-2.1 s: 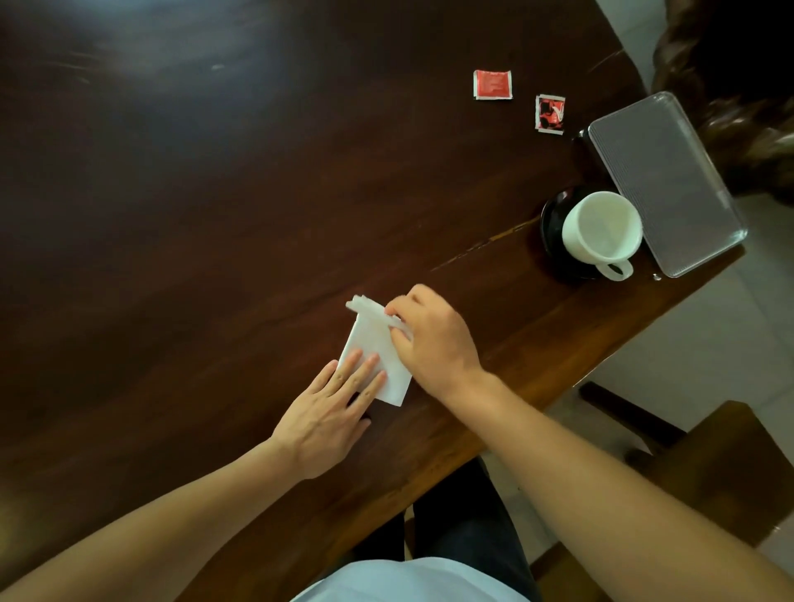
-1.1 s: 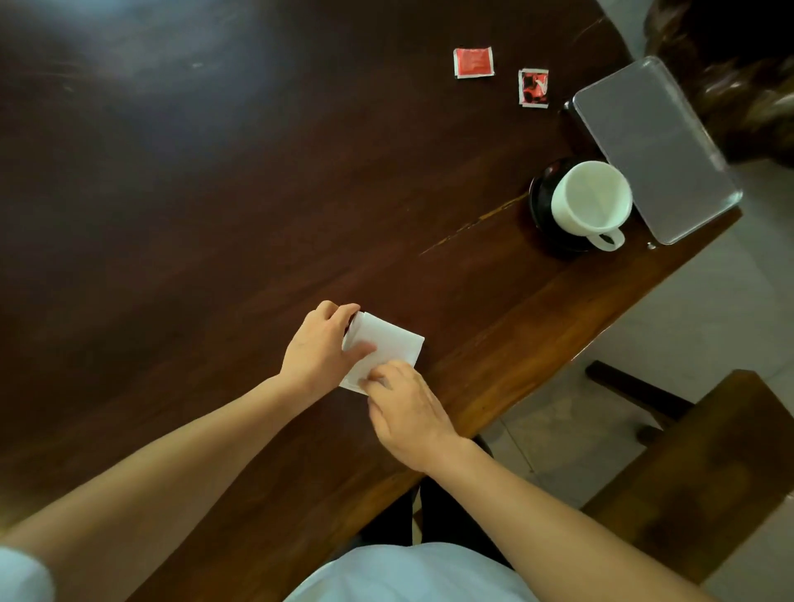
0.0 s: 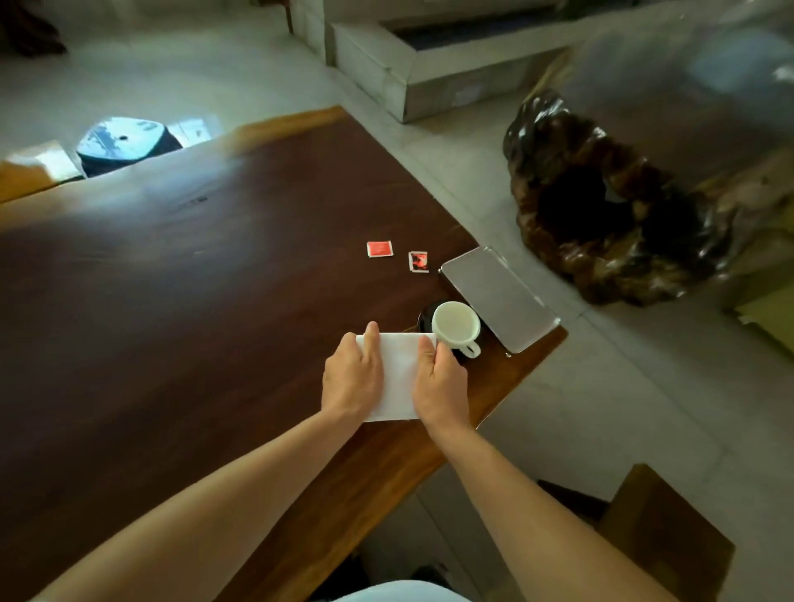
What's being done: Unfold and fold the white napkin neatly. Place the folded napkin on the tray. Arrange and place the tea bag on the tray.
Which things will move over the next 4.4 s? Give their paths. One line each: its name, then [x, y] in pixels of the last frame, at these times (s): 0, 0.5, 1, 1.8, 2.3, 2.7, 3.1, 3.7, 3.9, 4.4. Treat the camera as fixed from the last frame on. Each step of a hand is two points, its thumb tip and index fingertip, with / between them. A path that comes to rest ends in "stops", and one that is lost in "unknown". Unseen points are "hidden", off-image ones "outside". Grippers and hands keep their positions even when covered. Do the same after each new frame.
white paper napkin: [395, 376] [551, 384] [582, 376] [517, 285] [505, 275] [487, 274] [476, 271] stops
left hand: [369, 322]/[369, 350] [536, 331]/[537, 350] [580, 319]/[575, 350] [489, 249]/[506, 266] [482, 249]/[500, 265] [495, 277]/[485, 268] [482, 274]/[479, 270] [481, 270]/[475, 270] [472, 253]/[461, 259] [420, 241]/[406, 245]
right hand: [425, 334]/[419, 346] [613, 354]/[597, 351] [645, 343]/[617, 350] [539, 239]/[533, 259] [510, 237]/[509, 258] [510, 266]/[502, 264] [507, 270]/[491, 268] [516, 250]/[503, 252] [504, 238]/[489, 241] [451, 235]/[441, 235]

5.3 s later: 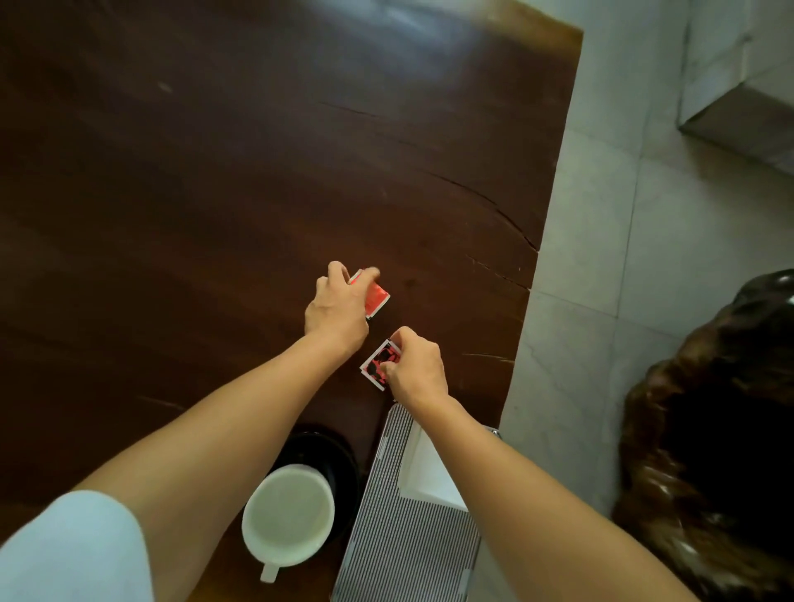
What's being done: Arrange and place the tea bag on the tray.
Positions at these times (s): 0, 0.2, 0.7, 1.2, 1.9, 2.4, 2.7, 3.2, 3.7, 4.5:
red and black tea bag packet: [368, 294] [377, 307] [426, 387] [435, 440] [450, 529] [474, 557] [453, 554] [447, 566] [441, 578] [458, 599]
red and black tea bag packet: [383, 365] [400, 361] [444, 404] [450, 514] [520, 557] [489, 556] [489, 552] [485, 571] [464, 571] [493, 586]
left hand: [357, 317]/[369, 273] [366, 323]/[375, 289] [432, 415]/[434, 412] [471, 533]/[475, 496] [462, 546]/[474, 530] [488, 586]/[503, 560] [477, 582]/[483, 556] outside/[489, 573] [467, 564]/[486, 555] outside
right hand: [385, 363]/[390, 348] [397, 359]/[395, 353] [442, 396]/[439, 383] [460, 511]/[446, 496] [538, 548]/[541, 554] [512, 552]/[512, 534] [501, 551]/[488, 541] [495, 564]/[497, 549] [489, 584]/[464, 593] [497, 591]/[506, 567]

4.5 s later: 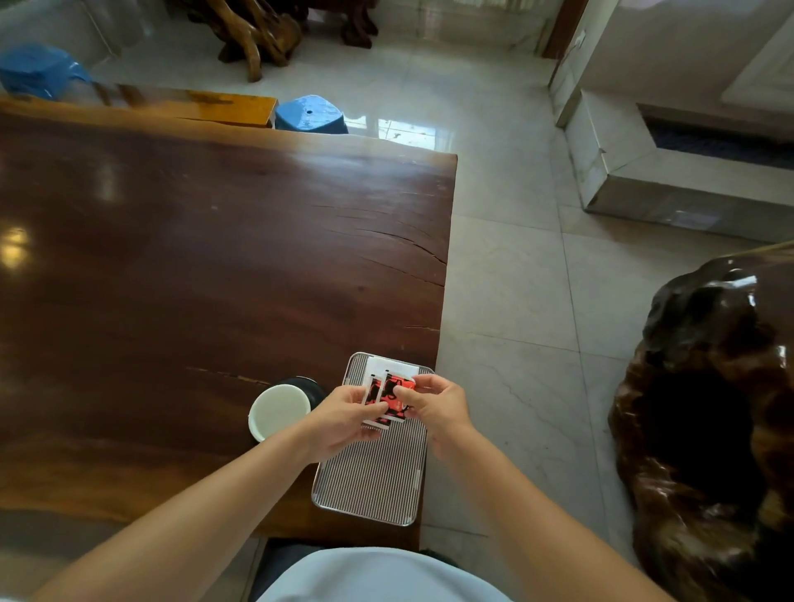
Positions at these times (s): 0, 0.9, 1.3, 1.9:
red and black tea bag packet: [376, 402] [361, 448] [366, 451] [361, 445]
red and black tea bag packet: [398, 396] [399, 451] stops
left hand: [388, 405]/[397, 402] [358, 456]/[348, 452] [355, 471]/[371, 448] [359, 462]/[362, 436]
right hand: [396, 389]/[404, 382] [405, 449]/[416, 433] [396, 462]/[397, 445] [403, 470]/[400, 451]

